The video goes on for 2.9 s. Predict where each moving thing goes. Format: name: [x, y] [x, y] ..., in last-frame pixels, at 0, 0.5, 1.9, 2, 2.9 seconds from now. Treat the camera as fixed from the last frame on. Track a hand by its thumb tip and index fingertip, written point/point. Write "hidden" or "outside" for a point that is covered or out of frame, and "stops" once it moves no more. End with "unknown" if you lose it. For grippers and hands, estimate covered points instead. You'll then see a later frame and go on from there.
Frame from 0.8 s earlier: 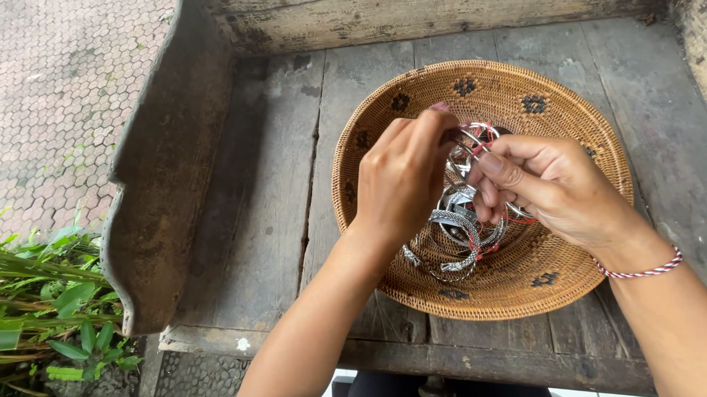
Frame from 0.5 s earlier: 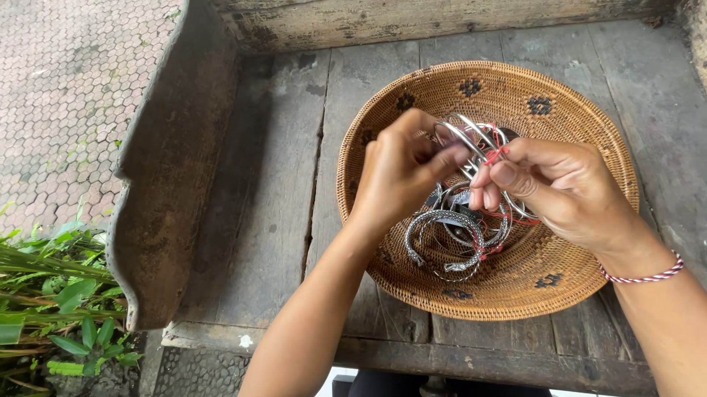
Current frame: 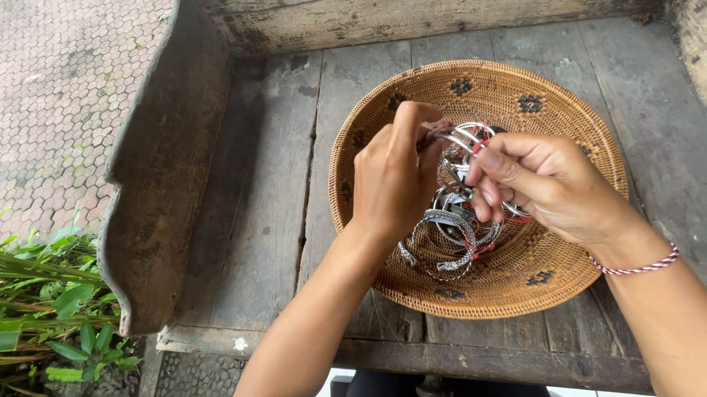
small purple polishing cloth: [433, 132] [452, 114] [447, 123] [433, 128] [449, 117]
left hand: [439, 143]/[433, 122] [450, 138]/[464, 127] [441, 138]/[437, 126] [439, 147]/[427, 131] [446, 139]/[452, 129]

